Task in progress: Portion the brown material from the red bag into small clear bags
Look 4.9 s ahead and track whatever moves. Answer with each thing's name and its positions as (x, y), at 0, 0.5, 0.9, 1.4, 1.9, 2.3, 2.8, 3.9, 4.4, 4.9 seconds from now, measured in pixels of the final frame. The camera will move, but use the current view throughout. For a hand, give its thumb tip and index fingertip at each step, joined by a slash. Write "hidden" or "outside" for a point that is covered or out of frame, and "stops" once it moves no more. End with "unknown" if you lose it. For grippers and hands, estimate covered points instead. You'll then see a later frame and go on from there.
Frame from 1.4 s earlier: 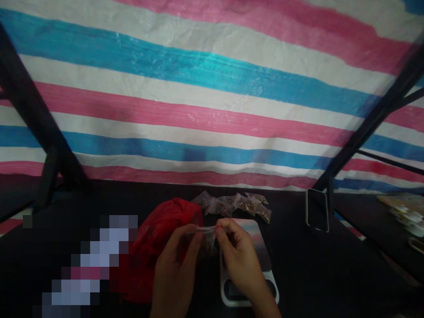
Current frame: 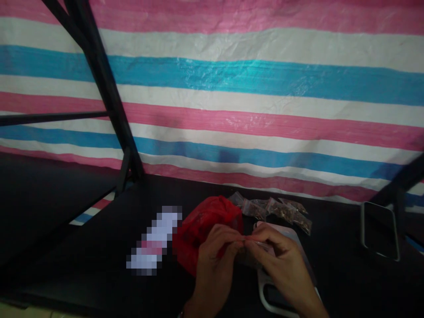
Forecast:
red plastic bag: (202, 227) (202, 227) (202, 227) (212, 236) (212, 250) (216, 267) (212, 260) (204, 253) (198, 256) (201, 261)
small clear bag of brown material: (245, 250) (229, 255) (265, 224) (246, 211) hidden hidden hidden hidden hidden hidden
left hand: (240, 238)/(247, 245) (223, 238)/(231, 251) (211, 255)/(224, 248) (192, 247)/(179, 224) (169, 245)/(175, 231) (190, 255)/(197, 239) (186, 276)/(196, 278) (172, 245)/(186, 236) (173, 258)/(178, 229) (176, 245)/(178, 228)
right hand: (244, 238)/(245, 246) (236, 238)/(227, 244) (279, 215)/(272, 213) (245, 213)/(243, 200) (256, 230)/(245, 220) (229, 270)/(214, 260) unknown

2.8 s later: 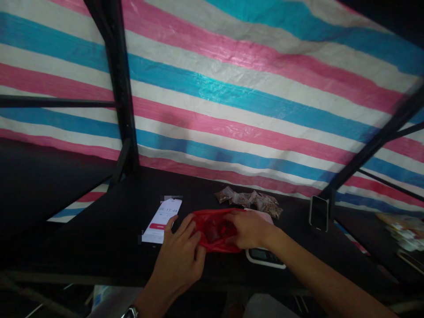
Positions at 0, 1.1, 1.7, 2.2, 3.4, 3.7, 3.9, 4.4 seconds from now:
red plastic bag: (215, 231) (207, 228) (201, 232) stops
left hand: (198, 240)/(203, 243) (185, 220)/(196, 214) (183, 232)/(183, 212) (189, 220)/(185, 211) (195, 217)/(194, 218) (197, 217)/(194, 220) stops

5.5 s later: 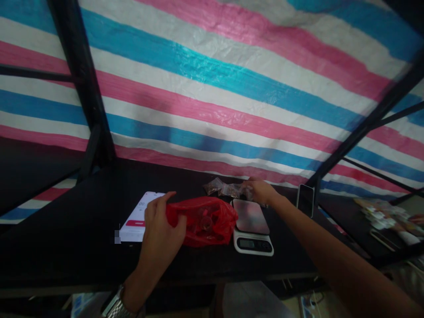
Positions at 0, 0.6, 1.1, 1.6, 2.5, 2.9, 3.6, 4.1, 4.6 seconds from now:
small clear bag of brown material: (248, 189) (256, 181) (218, 253) (214, 250) (215, 259) (209, 250) (179, 220) (194, 221) (187, 219)
small clear plastic scoop cup: (206, 221) (206, 221) (206, 221) (206, 221) hidden hidden (210, 219) (205, 210) (202, 201)
left hand: (178, 211)/(175, 194) (190, 220)/(196, 217) (222, 261)/(219, 276) (216, 253)/(208, 265) (235, 278)/(219, 229) (212, 258)/(216, 234) (183, 220)/(188, 209) (193, 225)/(193, 208) (188, 220)/(189, 205)
right hand: (247, 191)/(241, 188) (264, 176)/(261, 181) (218, 279)/(227, 287) (209, 250)/(216, 263) (213, 246)/(223, 266) (217, 234)/(218, 250) (207, 224)/(206, 213) (205, 218)/(191, 205) (204, 208)/(189, 194)

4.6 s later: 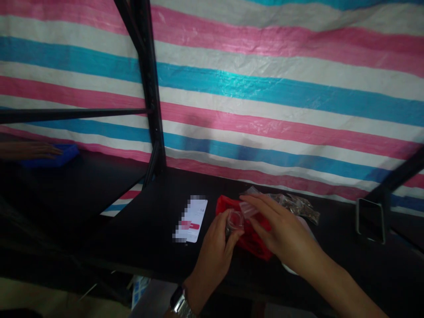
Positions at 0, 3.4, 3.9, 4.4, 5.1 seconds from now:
small clear bag of brown material: (234, 224) hidden hidden (243, 230) (242, 224)
small clear plastic scoop cup: (248, 208) (251, 234) stops
left hand: (236, 226)/(233, 211) outside (289, 250)/(268, 227) (235, 228)/(241, 230) (241, 222)/(245, 226)

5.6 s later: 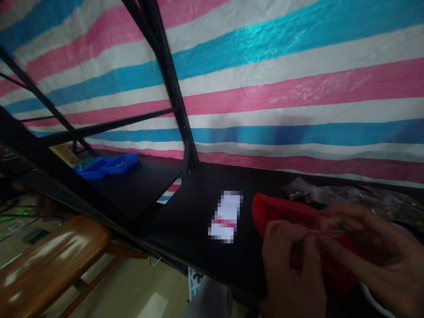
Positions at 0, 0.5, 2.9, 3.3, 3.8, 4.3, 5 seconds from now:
red plastic bag: (298, 231) (298, 231) (304, 230) (293, 232) (320, 245) (315, 245) (310, 238)
small clear bag of brown material: (315, 242) (342, 250) hidden hidden hidden hidden hidden
left hand: (306, 234)/(318, 241) (318, 238)/(344, 243) (267, 211)/(260, 193) (250, 232)/(254, 207) (259, 263)/(268, 211) (285, 263)/(281, 217) (281, 308)/(307, 294)
right hand: (317, 239)/(322, 216) (352, 247)/(360, 215) (422, 237)/outside (349, 222)/(319, 218) (347, 236)/(321, 223) (347, 241)/(306, 209) (416, 199)/(396, 194)

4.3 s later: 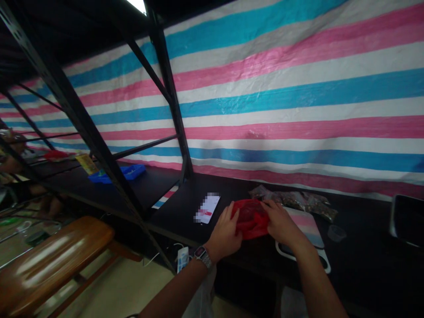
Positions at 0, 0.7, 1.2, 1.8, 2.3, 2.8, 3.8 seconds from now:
small clear bag of brown material: hidden (308, 199) (287, 193) (254, 184) (243, 190) (242, 191) (247, 189)
left hand: (237, 233)/(240, 208) (227, 250)/(239, 240) unknown
right hand: (273, 220)/(256, 203) (315, 197)/(311, 195) unknown

